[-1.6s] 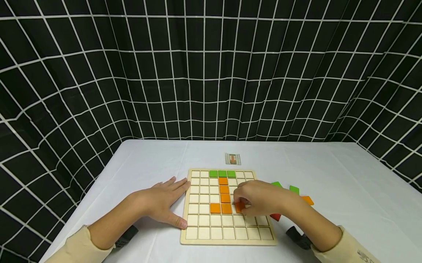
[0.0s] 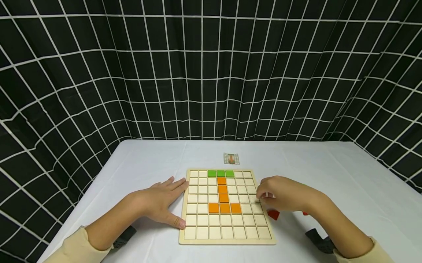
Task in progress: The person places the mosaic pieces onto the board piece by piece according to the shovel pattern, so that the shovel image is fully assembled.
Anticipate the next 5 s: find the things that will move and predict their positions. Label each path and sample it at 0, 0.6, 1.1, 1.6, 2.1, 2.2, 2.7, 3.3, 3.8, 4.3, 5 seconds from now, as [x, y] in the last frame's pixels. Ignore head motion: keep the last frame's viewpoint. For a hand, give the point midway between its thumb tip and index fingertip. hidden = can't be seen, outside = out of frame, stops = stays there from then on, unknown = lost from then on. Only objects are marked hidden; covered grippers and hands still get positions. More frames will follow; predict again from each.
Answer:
green square tile: [275, 185] [275, 186] [275, 190] [270, 194] [259, 201] [257, 202] [245, 206] [228, 212] [218, 218] [214, 220] [213, 220]
right hand: [265, 203] [280, 190] [281, 196] [276, 198] [267, 204] [265, 205] [252, 207] [235, 216] [225, 220] [221, 222] [216, 226]

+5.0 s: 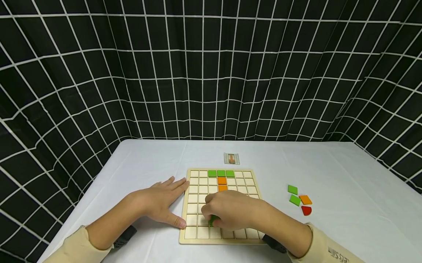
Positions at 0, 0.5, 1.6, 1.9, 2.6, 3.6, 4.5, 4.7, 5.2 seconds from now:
orange square tile: [306, 199] [306, 199] [306, 199] [305, 199] [301, 196] [293, 195] [270, 201] [265, 203] [257, 207]
right hand: [217, 226] [223, 234] [299, 192] [309, 198] [307, 200] [301, 200] [276, 205] [273, 205] [266, 210]

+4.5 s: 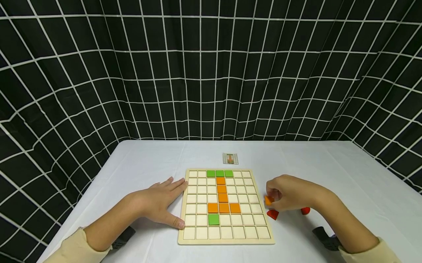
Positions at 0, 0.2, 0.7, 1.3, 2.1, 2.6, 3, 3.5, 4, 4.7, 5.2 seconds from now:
orange square tile: [268, 200] [263, 202] [255, 207] [241, 210] [226, 218] stops
red quarter-circle tile: [273, 214] [273, 214] [273, 214] [273, 214] [273, 214] [273, 214] [273, 214] [273, 214] [271, 212] [284, 192] [281, 189]
right hand: [275, 204] [272, 205] [264, 210] [248, 214] [237, 219] [232, 219] [233, 221] [271, 204] [279, 207] [290, 193] [293, 193]

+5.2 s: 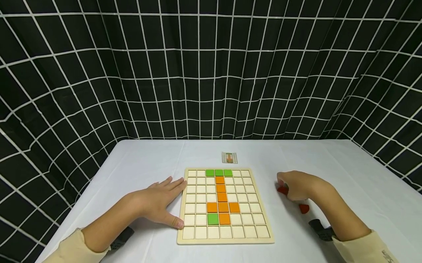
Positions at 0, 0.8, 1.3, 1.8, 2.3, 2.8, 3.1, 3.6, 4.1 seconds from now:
green square tile: [289, 195] [282, 188] [271, 190] [261, 195] [251, 204] [243, 210] [239, 214] [236, 219] [234, 220]
right hand: [292, 192] [286, 191] [272, 194] [262, 200] [253, 209] [246, 214] [242, 218] [239, 222] [239, 223]

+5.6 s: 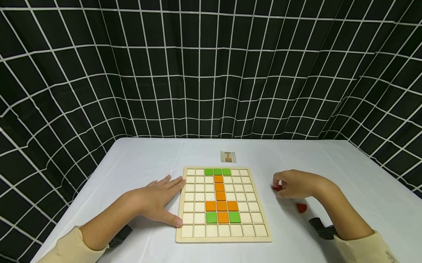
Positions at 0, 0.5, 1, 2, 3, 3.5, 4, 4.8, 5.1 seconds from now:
red quarter-circle tile: [278, 188] [275, 190] [275, 193] [273, 195] [273, 197] [274, 198] [268, 195] [244, 209] [233, 216]
right hand: [281, 194] [280, 196] [282, 197] [283, 198] [281, 200] [285, 200] [280, 199] [254, 212] [245, 219]

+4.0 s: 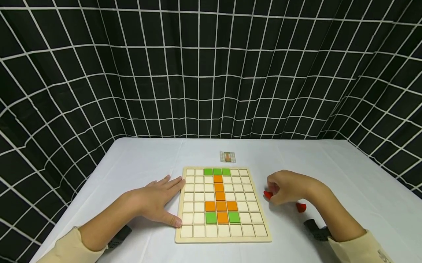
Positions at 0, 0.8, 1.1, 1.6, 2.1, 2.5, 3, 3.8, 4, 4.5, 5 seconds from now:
red quarter-circle tile: [268, 195] [243, 209] [232, 216] [221, 223] [212, 230] stops
right hand: [279, 199] [253, 212] [244, 219] [232, 225] [225, 231] [223, 232] [217, 232] [262, 233] [282, 218] [305, 208] [304, 209]

